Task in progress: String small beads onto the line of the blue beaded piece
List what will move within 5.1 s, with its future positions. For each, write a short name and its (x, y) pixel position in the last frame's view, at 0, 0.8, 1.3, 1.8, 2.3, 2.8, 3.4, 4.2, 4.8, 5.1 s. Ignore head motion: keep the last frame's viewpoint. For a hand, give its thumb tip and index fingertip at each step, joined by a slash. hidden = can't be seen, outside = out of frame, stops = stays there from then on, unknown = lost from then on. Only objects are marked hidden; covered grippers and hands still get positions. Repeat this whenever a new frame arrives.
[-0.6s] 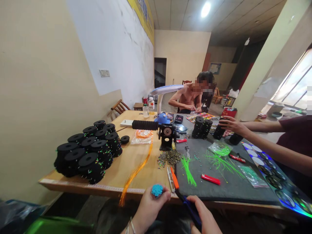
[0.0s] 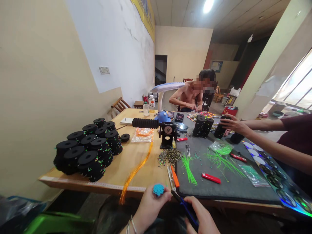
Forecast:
blue beaded piece: (158, 190) (165, 197) (164, 190) (164, 193) (158, 192) (152, 192) (152, 191) (150, 189) (151, 189) (154, 192)
blue-handled pliers: (186, 205) (186, 202) (189, 196) (228, 178) stops
silver thread snips: (171, 178) (171, 178) (171, 178) (171, 178) (171, 178) (171, 178) (168, 171) (173, 171) (175, 181) (170, 190)
orange pointed tool: (175, 177) (175, 177) (175, 177) (175, 177) (175, 177) (175, 171) (172, 168) (171, 167) (178, 170) (178, 170)
left hand: (173, 192)/(169, 196) (176, 201)/(173, 199) (177, 192)/(174, 196) (175, 192)/(170, 198) (169, 189)/(166, 193) (164, 186)/(163, 192) (165, 186)/(162, 192) (162, 183)/(159, 189) (163, 183)/(159, 190) (166, 186)/(163, 192)
right hand: (189, 221)/(181, 204) (188, 202)/(185, 208) (188, 202)/(187, 201) (227, 181)/(229, 178) (189, 177)/(189, 175) (179, 173)/(178, 173) (174, 177)/(171, 175) (180, 174)/(177, 172) (177, 186)/(174, 192) (170, 193)/(170, 199)

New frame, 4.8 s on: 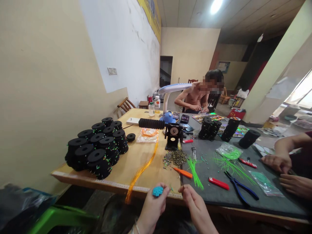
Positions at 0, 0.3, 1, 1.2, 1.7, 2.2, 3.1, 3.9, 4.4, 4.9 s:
blue beaded piece: (157, 191) (160, 194) (162, 194) (162, 195) (162, 194) (162, 193) (169, 193) stops
silver thread snips: (182, 184) (176, 193) (176, 194) (180, 194) (215, 177) (218, 172) (224, 177) stops
red lighter: (219, 183) (219, 183) (219, 183) (219, 183) (219, 183) (219, 183) (190, 198) (189, 197) stops
left hand: (170, 186)/(165, 193) (173, 189)/(169, 194) (174, 192)/(171, 195) (175, 193)/(171, 197) (174, 192)/(171, 197) (176, 191)/(172, 195) (179, 190)/(177, 195) stops
right hand: (183, 189)/(180, 196) (176, 196)/(176, 202) (176, 197)/(181, 208) (181, 196)/(183, 208) (215, 179)/(214, 180) (223, 175)/(220, 171) (188, 181)/(183, 203) unknown

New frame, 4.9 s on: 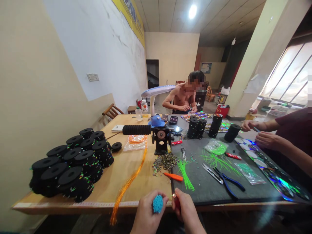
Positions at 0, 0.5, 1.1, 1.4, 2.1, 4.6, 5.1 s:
blue beaded piece: (158, 203) (153, 204) (154, 204) (153, 203) (148, 205) hidden hidden
red lighter: (176, 201) (199, 180) (210, 187) stops
left hand: (168, 198)/(166, 204) (163, 197)/(162, 205) (162, 198)/(160, 194) (160, 199)/(158, 196) (161, 204)/(159, 204) unknown
right hand: (175, 184)/(173, 210) (199, 182)/(197, 182) (174, 196)/(168, 187) (168, 197)/(158, 193) (165, 204)/(163, 204) (215, 169)/(213, 172) (213, 164)/(215, 166)

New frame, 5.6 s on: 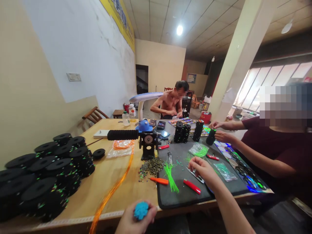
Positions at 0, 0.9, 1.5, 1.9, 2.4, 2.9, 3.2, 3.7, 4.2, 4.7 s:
blue beaded piece: hidden (155, 203) (140, 196) (142, 195) stops
red lighter: (192, 187) (192, 187) (187, 181) (172, 201) (160, 202) (162, 200) (161, 200) (160, 200) (159, 203) (176, 192)
right hand: (189, 161)/(190, 166) (161, 178)/(164, 183) (191, 183)/(188, 184) (171, 185)/(166, 203) (160, 186)/(156, 210) (160, 185)/(157, 209) (160, 185)/(157, 209) (160, 185)/(157, 209) (160, 185)/(156, 210) (184, 175)/(185, 183)

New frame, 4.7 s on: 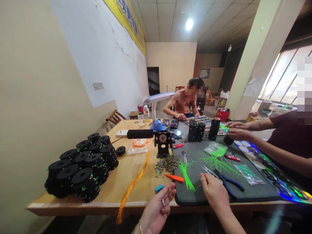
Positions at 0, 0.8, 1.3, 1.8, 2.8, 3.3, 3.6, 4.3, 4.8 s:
blue beaded piece: (159, 188) (162, 192) (162, 197) (119, 216) outside (140, 214) (143, 202) (143, 194) (142, 187)
red lighter: (193, 191) (213, 182) stops
left hand: (168, 186)/(170, 187) (170, 190)/(172, 191) (173, 197)/(171, 198) (134, 207)/(137, 211) (113, 222)/(118, 227) (151, 208)/(152, 211) (156, 197)/(154, 204) (154, 188)/(155, 196) (152, 183)/(152, 187)
right hand: (200, 175)/(201, 183) (177, 181)/(172, 192) (169, 188)/(173, 196) (157, 197)/(154, 195) (140, 206)/(140, 210) (155, 198)/(156, 205) (165, 190)/(167, 194) (154, 187)/(155, 191) (155, 188)/(159, 196)

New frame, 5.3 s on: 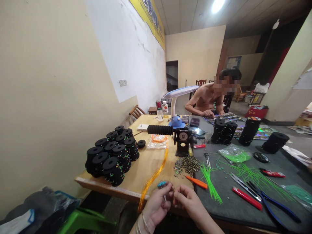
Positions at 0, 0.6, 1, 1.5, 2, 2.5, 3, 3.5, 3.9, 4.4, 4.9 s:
blue beaded piece: (162, 184) (162, 184) (162, 184) (162, 184) (162, 184) (162, 185) (161, 185) (160, 181) (160, 179) (161, 176) (160, 174)
left hand: (173, 184)/(170, 186) (173, 184)/(171, 183) (174, 184)/(172, 184) (174, 183)/(171, 184) (174, 184)/(171, 184) (173, 185)/(172, 183) (174, 185)/(171, 182) (172, 180)/(167, 176) (173, 178)/(167, 174) (173, 175)/(168, 172) (170, 172)/(167, 170)
right hand: (172, 191)/(176, 199) (171, 192)/(176, 198) (170, 192)/(175, 197) (171, 192)/(176, 198) (171, 192)/(175, 197) (171, 192)/(176, 197) (172, 190)/(175, 197) (174, 181)/(173, 191) (169, 184)/(175, 188) (170, 182)/(174, 185) (170, 180)/(172, 182)

